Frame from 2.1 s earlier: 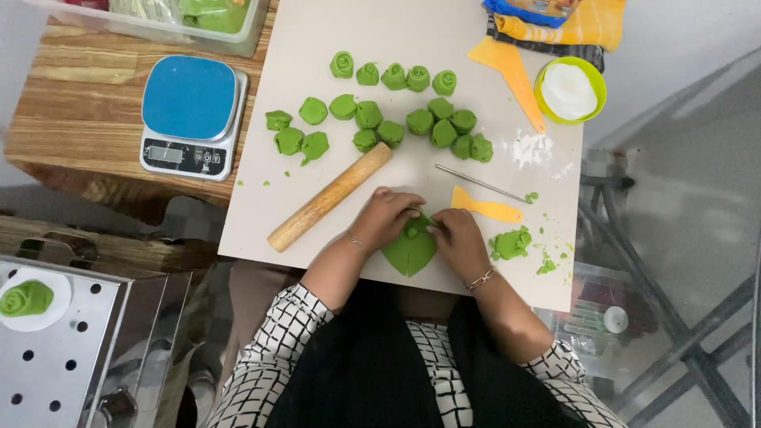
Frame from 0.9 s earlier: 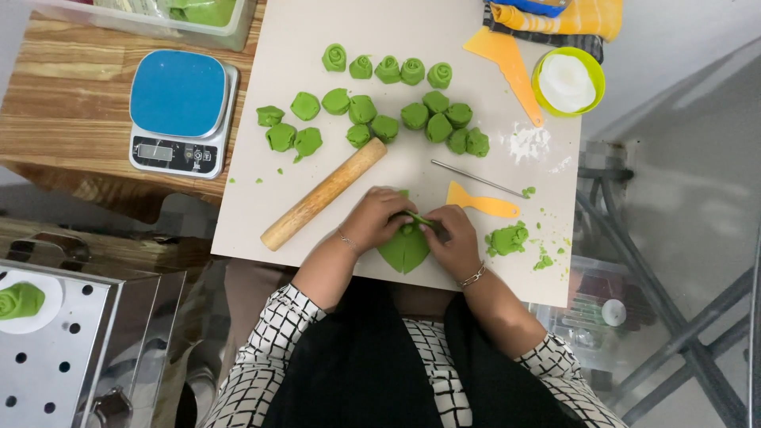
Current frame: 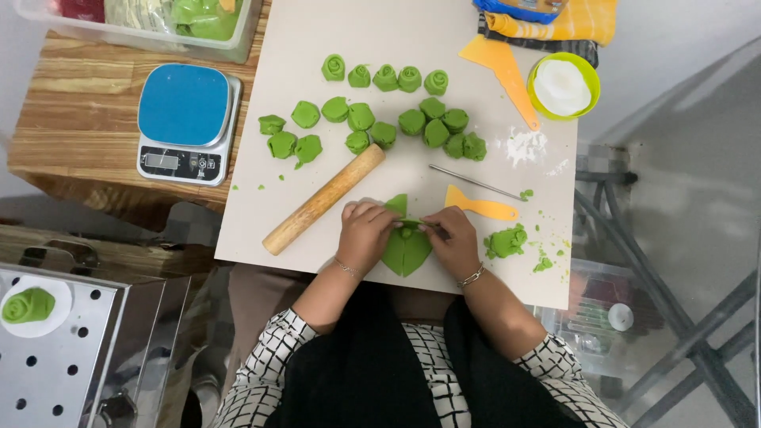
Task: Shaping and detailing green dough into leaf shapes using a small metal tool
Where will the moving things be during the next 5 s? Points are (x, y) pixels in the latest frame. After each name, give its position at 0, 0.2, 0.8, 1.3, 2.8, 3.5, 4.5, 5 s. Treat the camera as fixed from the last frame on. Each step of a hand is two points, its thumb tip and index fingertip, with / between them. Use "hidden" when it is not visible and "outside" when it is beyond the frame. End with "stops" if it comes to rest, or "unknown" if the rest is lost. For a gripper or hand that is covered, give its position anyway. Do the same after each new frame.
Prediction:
left hand: (394, 218)/(399, 216) (393, 223)/(397, 222) (399, 239)/(399, 227) (411, 237)/(405, 221) (403, 229)/(401, 229) (411, 234)/(404, 228) (395, 235)/(405, 225) (399, 237)/(403, 226)
right hand: (421, 225)/(424, 220) (420, 224)/(423, 219) (418, 222)/(418, 216) (419, 222)/(418, 216) (414, 235)/(415, 224) (409, 240)/(413, 223) stops

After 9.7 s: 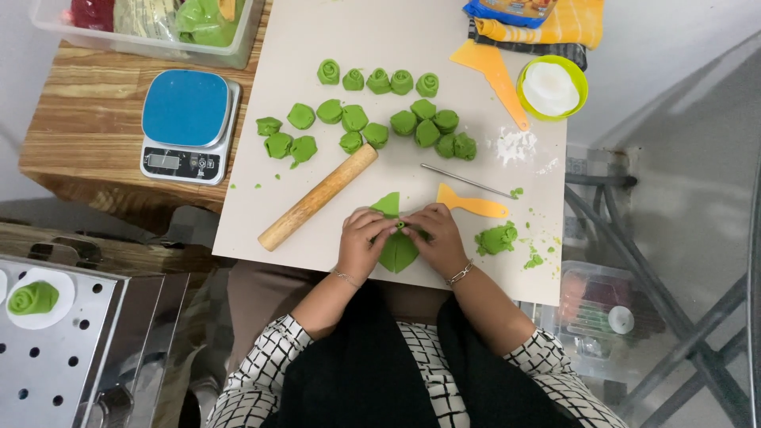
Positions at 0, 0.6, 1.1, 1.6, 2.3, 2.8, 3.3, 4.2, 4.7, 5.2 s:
right hand: (403, 227)/(401, 219) (402, 225)/(401, 218) (400, 233)/(401, 219) (404, 236)/(402, 220) (412, 231)/(408, 222) (417, 253)/(412, 224) (420, 253)/(421, 226) (416, 253)/(411, 223) (409, 248)/(408, 219) (409, 247)/(407, 218)

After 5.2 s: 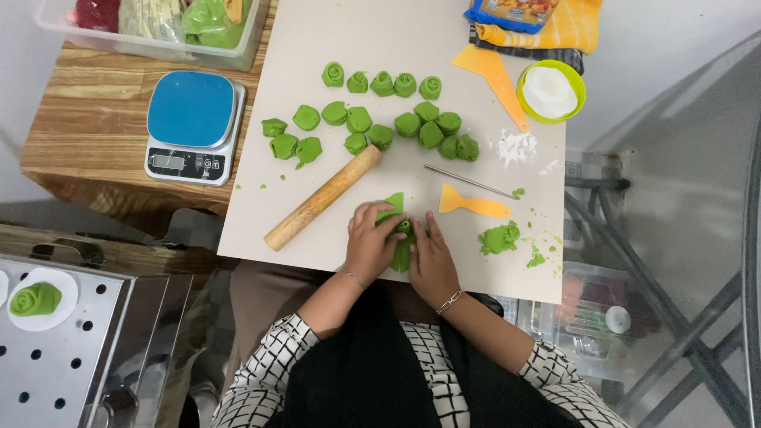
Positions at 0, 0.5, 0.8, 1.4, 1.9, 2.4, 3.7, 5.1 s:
right hand: (415, 247)/(414, 218) (416, 250)/(412, 218) (415, 248)/(411, 216) (419, 250)/(411, 216) (419, 250)/(410, 216) (418, 249)/(409, 214) (403, 233)/(407, 217) (406, 227)/(406, 218)

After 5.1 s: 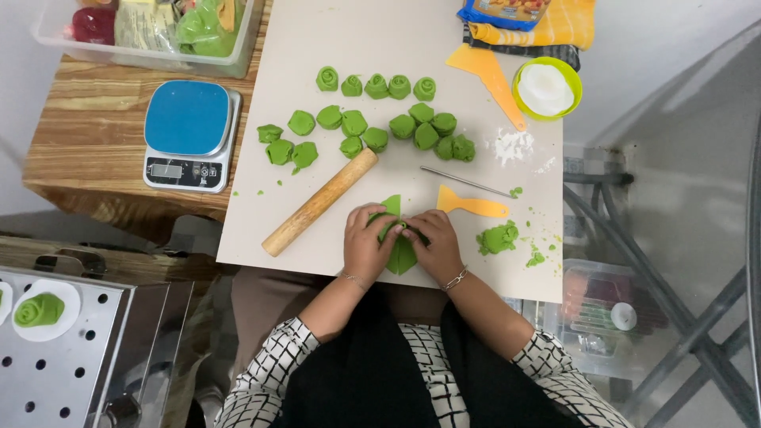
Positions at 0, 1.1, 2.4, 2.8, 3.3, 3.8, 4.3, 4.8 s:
right hand: (403, 230)/(403, 220) (400, 239)/(402, 220) (401, 234)/(403, 221) (402, 230)/(401, 221) (403, 228)/(401, 221) (404, 229)/(405, 222) (409, 226)/(406, 221) (454, 194)/(457, 184)

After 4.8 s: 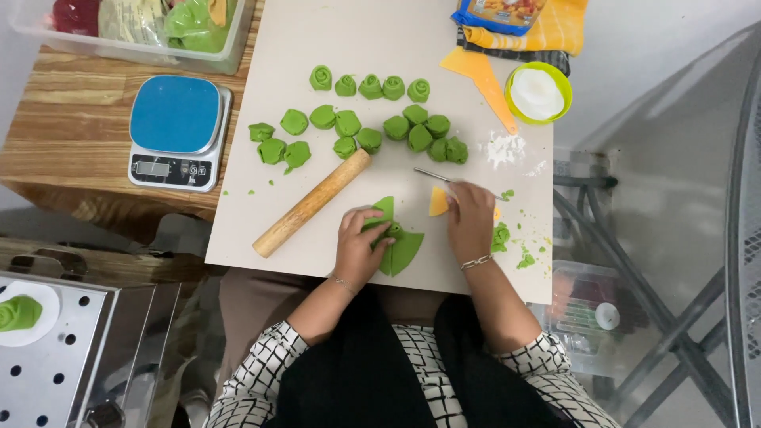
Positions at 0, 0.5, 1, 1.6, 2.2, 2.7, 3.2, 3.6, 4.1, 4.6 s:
thin metal rod tool: (459, 184) (455, 183) (458, 169) (429, 202) (418, 207) (422, 205) (430, 197) (413, 169) (438, 192) (425, 229)
left hand: (390, 238)/(389, 225) (391, 237)/(387, 225) (394, 238)/(389, 225) (395, 233)/(393, 221) (393, 232)/(392, 224) (393, 231)/(393, 223) (394, 234)/(391, 223) (391, 234)/(388, 223) (387, 239)/(388, 233) (395, 260)/(382, 236)
right hand: (448, 197)/(451, 188) (460, 185)/(460, 184) (438, 185)/(446, 169) (407, 214)/(414, 208) (399, 215)/(403, 213) (403, 212)/(405, 207) (410, 209)/(415, 203) (411, 198)/(420, 184) (455, 203)/(452, 199) (444, 246)/(439, 240)

